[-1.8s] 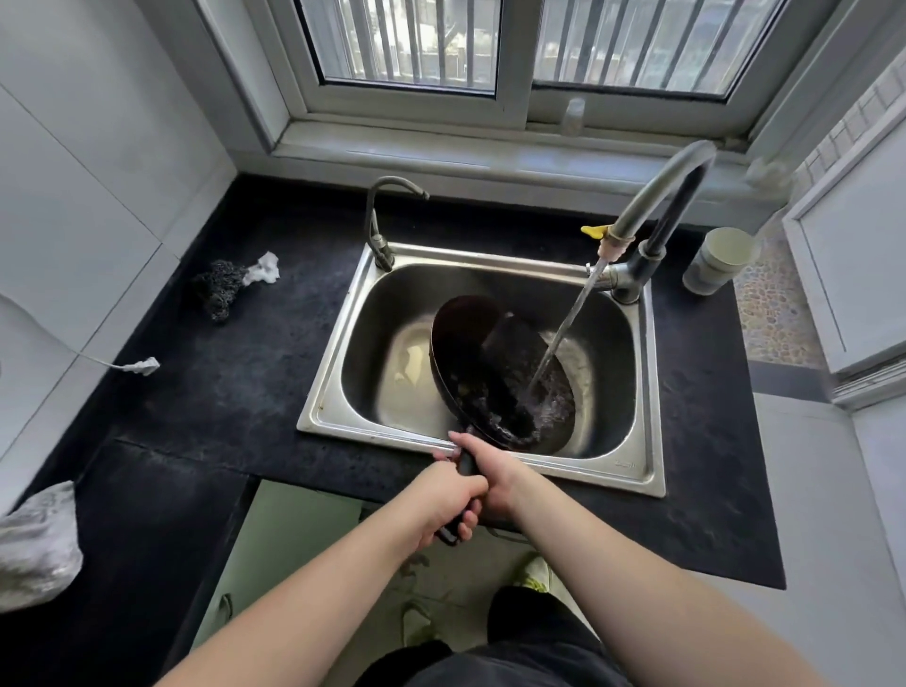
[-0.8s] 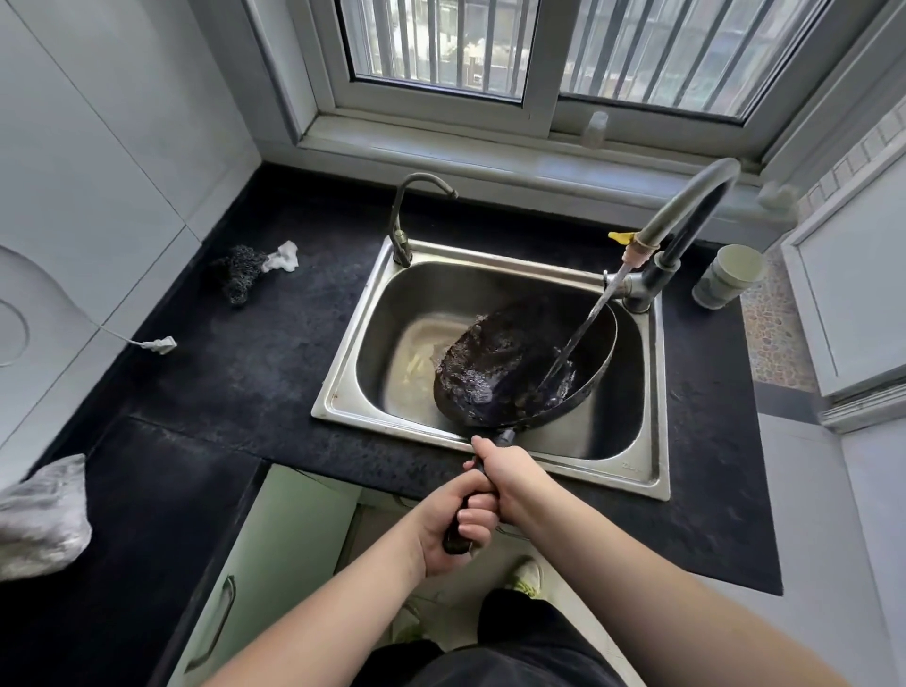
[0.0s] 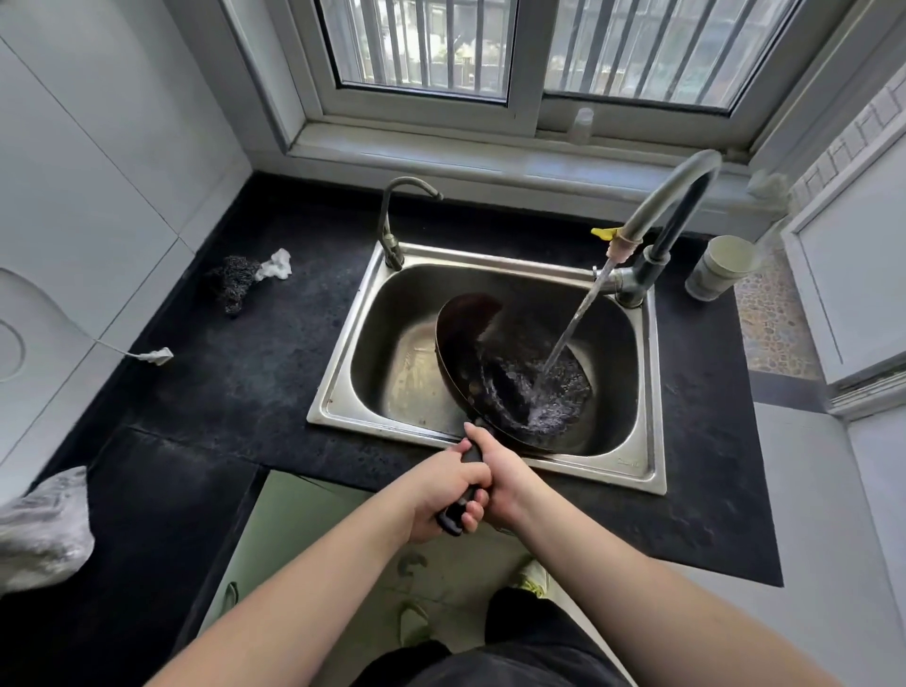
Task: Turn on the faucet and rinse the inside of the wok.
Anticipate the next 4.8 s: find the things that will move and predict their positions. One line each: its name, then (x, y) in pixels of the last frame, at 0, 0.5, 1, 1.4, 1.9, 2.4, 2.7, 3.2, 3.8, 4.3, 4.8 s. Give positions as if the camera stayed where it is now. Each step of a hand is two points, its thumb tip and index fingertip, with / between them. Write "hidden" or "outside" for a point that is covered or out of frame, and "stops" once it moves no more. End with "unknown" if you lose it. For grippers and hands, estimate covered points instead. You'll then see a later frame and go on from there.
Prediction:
black wok with long handle: (512, 374) (518, 380) (514, 362) (504, 351) (483, 321) (483, 291) (492, 287) (493, 284) (487, 266) (497, 260) (516, 236)
left hand: (483, 483)/(476, 446) (491, 476)/(479, 472) (493, 486)/(475, 495) (487, 510)/(481, 493) (478, 499)/(480, 479) (481, 479)/(479, 465) (482, 479)/(484, 460) (481, 481)/(483, 466) (484, 481)/(487, 464) (498, 477)/(500, 467) (509, 460)/(514, 443)
right hand: (458, 427)/(456, 459) (465, 437)/(464, 458) (469, 441)/(461, 467) (458, 449)/(454, 475) (442, 432)/(447, 457) (444, 422)/(452, 435) (450, 422)/(456, 431) (451, 425)/(457, 437) (456, 421)/(460, 431) (468, 415)/(472, 426) (483, 400)/(483, 408)

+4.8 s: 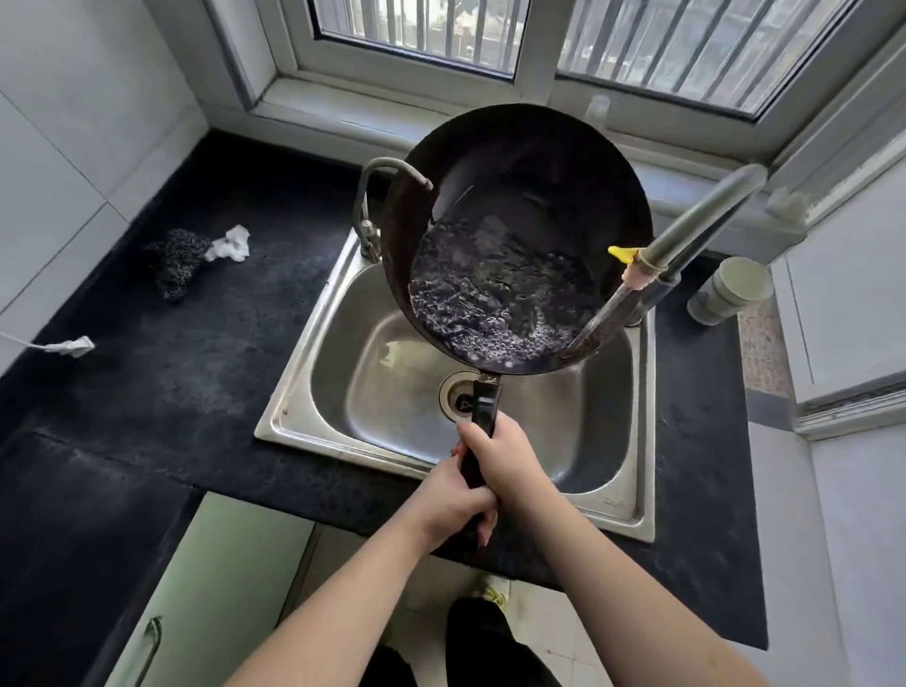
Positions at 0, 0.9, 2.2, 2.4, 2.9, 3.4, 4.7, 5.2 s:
black wok with long handle: (515, 241) (540, 250) (494, 244) (514, 248) (533, 275) (529, 303) (481, 414) (462, 439)
left hand: (487, 501)/(494, 481) (527, 501)/(533, 479) (480, 492)/(483, 482) (488, 504)/(493, 493) (516, 534)/(518, 517) (513, 552)/(517, 551) (459, 588)/(445, 589) (448, 567)/(425, 578)
right hand: (462, 428)/(462, 439) (493, 431)/(498, 443) (450, 425)/(453, 440) (460, 431)/(462, 442) (484, 452)/(486, 469) (483, 470)/(484, 489) (431, 521)/(420, 548) (414, 501)/(412, 527)

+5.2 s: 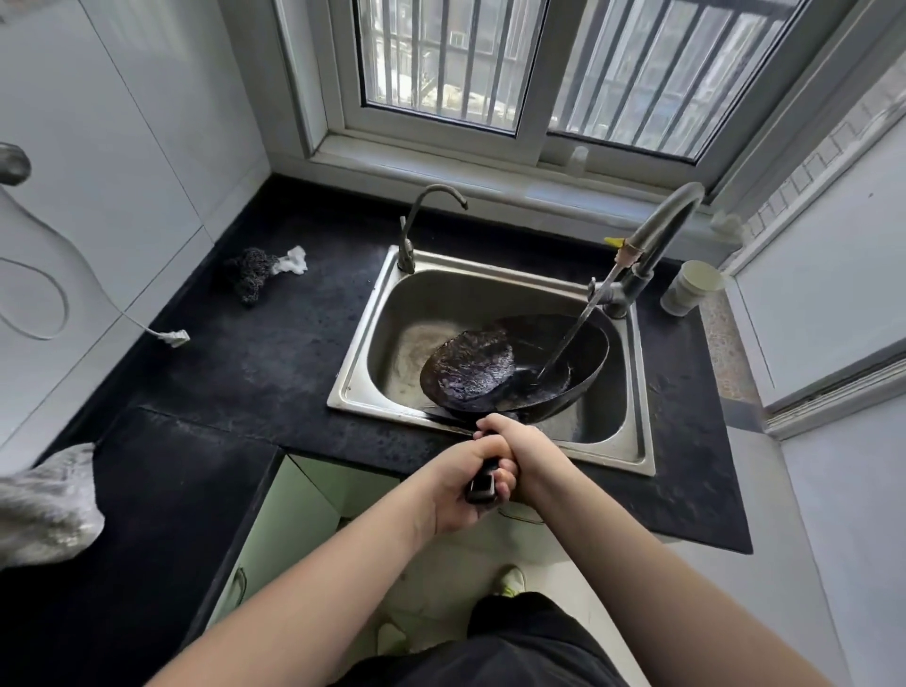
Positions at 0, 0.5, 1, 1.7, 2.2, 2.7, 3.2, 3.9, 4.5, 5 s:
black wok with long handle: (515, 368) (515, 370) (535, 350) (544, 313) (546, 305) (556, 344) (600, 337) (611, 339) (629, 339) (621, 336)
left hand: (512, 458)/(502, 454) (529, 424)/(530, 421) (538, 429)/(539, 420) (486, 400)/(472, 370) (460, 315)/(455, 333) (489, 312)/(488, 295) (604, 291)/(588, 297) (628, 274)/(618, 296) (635, 291)/(627, 308) (614, 290)/(608, 304)
right hand: (476, 427)/(479, 441) (491, 394)/(498, 415) (510, 392)/(519, 407) (465, 356)/(471, 376) (443, 308)/(425, 317) (471, 307)/(478, 313) (531, 286)/(502, 291) (647, 390)/(644, 391) (641, 308)/(629, 308) (588, 279)/(581, 281)

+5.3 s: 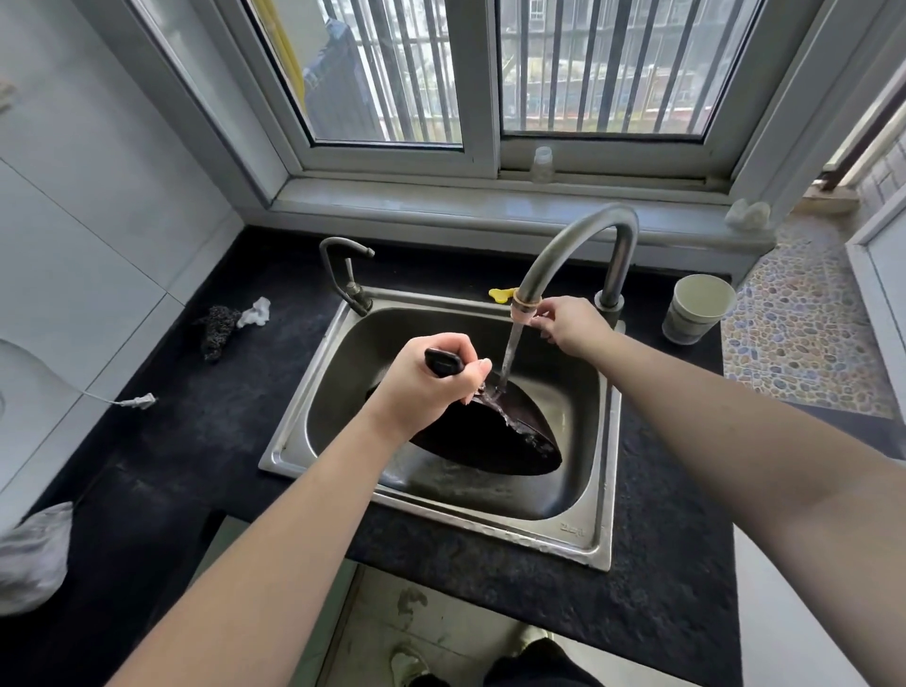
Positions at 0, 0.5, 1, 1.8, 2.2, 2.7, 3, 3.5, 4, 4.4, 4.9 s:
black wok with long handle: (478, 428) (479, 427) (472, 427) (429, 422) (452, 428) (478, 437) (481, 437) (500, 435) (497, 433) (467, 419) (445, 412)
left hand: (487, 363)/(470, 385) (490, 344)/(477, 369) (468, 348)/(452, 371) (388, 353)/(378, 378) (439, 369)/(425, 394) (445, 384)/(436, 391) (452, 372)/(441, 385) (492, 349)/(476, 363) (477, 340)/(466, 353) (398, 318)/(390, 327) (389, 297)/(372, 307)

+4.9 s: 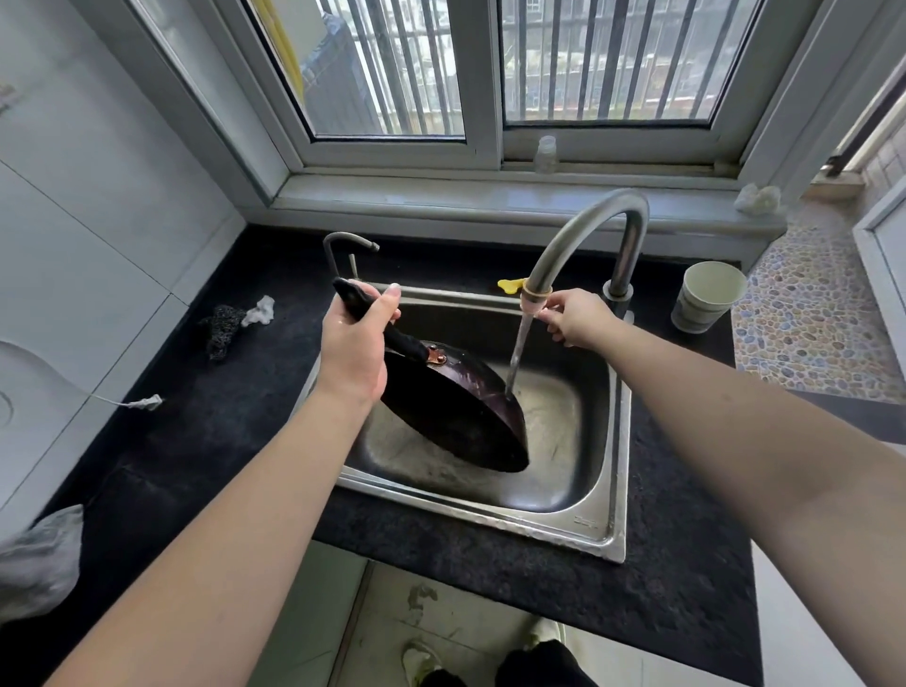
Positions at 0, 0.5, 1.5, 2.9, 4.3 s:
black wok with long handle: (456, 405) (442, 386) (428, 390) (468, 400) (467, 413)
left hand: (397, 290)/(380, 301) (426, 305)/(409, 313) (450, 296)/(428, 296) (459, 290)/(455, 294) (465, 299)/(453, 303)

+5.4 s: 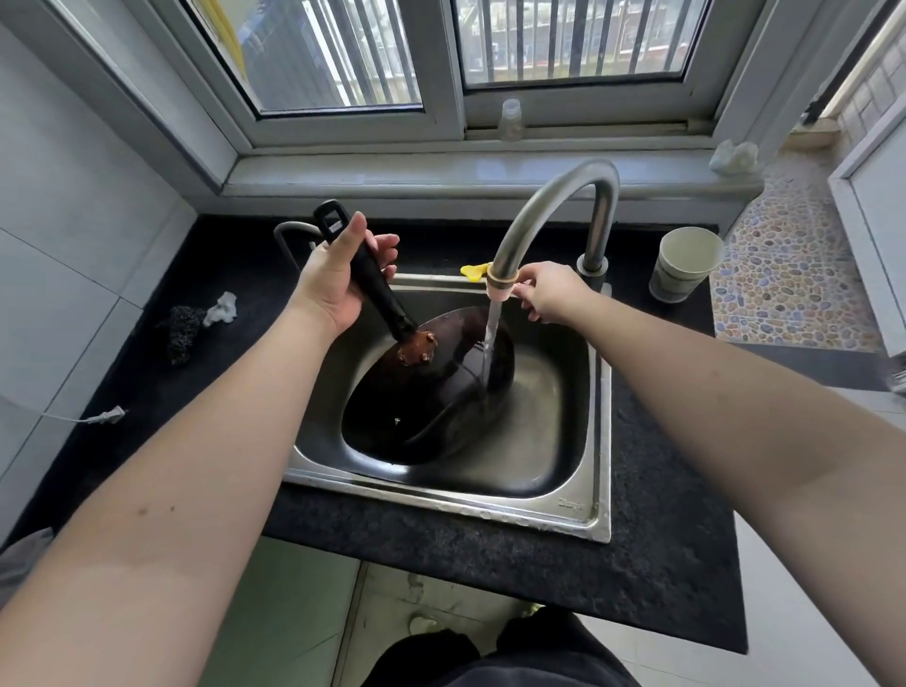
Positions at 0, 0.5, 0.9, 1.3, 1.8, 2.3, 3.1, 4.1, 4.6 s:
black wok with long handle: (428, 387) (386, 395) (374, 403) (407, 407) (427, 406) (402, 389) (388, 389) (413, 396) (400, 408)
left hand: (371, 219)/(374, 251) (343, 235)/(366, 263) (373, 238)/(356, 280) (427, 263)/(398, 292) (420, 264)/(392, 291) (338, 249)/(320, 275) (297, 254)/(282, 277) (387, 255)/(362, 281) (344, 271)/(321, 299)

